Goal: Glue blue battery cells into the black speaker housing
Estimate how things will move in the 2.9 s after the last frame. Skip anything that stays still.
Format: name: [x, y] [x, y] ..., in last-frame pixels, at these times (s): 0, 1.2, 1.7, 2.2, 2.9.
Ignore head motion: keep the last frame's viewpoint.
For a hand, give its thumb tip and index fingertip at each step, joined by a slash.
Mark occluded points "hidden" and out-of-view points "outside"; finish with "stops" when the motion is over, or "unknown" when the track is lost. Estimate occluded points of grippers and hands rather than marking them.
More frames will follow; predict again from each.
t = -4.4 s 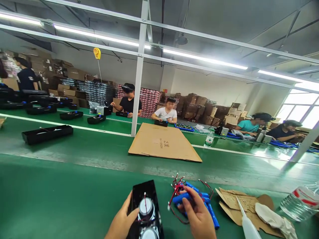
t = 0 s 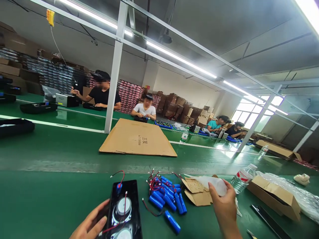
black speaker housing: [123, 216] [122, 226] stops
white glue squeeze bottle: [213, 185] [124, 174] [118, 176] [116, 178] [117, 182]
small torn cardboard piece: [199, 191] [190, 196] stops
right hand: [211, 183]/[223, 180] [117, 181]/[123, 165] [113, 183]/[116, 167] [113, 186]/[114, 170] [113, 191]/[115, 174]

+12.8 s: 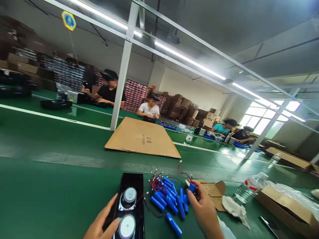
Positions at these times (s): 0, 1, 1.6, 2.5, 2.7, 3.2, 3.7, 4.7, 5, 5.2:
black speaker housing: hidden [128, 213] [128, 217] [127, 223] [129, 222] [129, 217] stops
blue battery cell with wires: [191, 189] hidden [127, 180] stops
white glue squeeze bottle: [227, 232] [227, 232] [227, 232] [224, 211] [197, 197] [153, 185] [135, 174] [125, 172] [124, 173] [123, 174]
right hand: [186, 191]/[185, 183] [128, 177]/[126, 173] [153, 180]/[155, 171] [223, 218]/[237, 210] [205, 194]/[213, 184] [168, 178]/[177, 167] [136, 174]/[145, 162] [123, 175]/[132, 162] [122, 175]/[130, 164] [122, 176]/[130, 165]

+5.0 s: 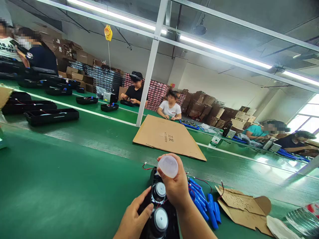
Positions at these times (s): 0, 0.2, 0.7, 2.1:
white glue squeeze bottle: [167, 167] [168, 167] [170, 171] outside
right hand: [159, 168]/[165, 158] [159, 169]/[165, 159] [162, 172]/[168, 162] outside

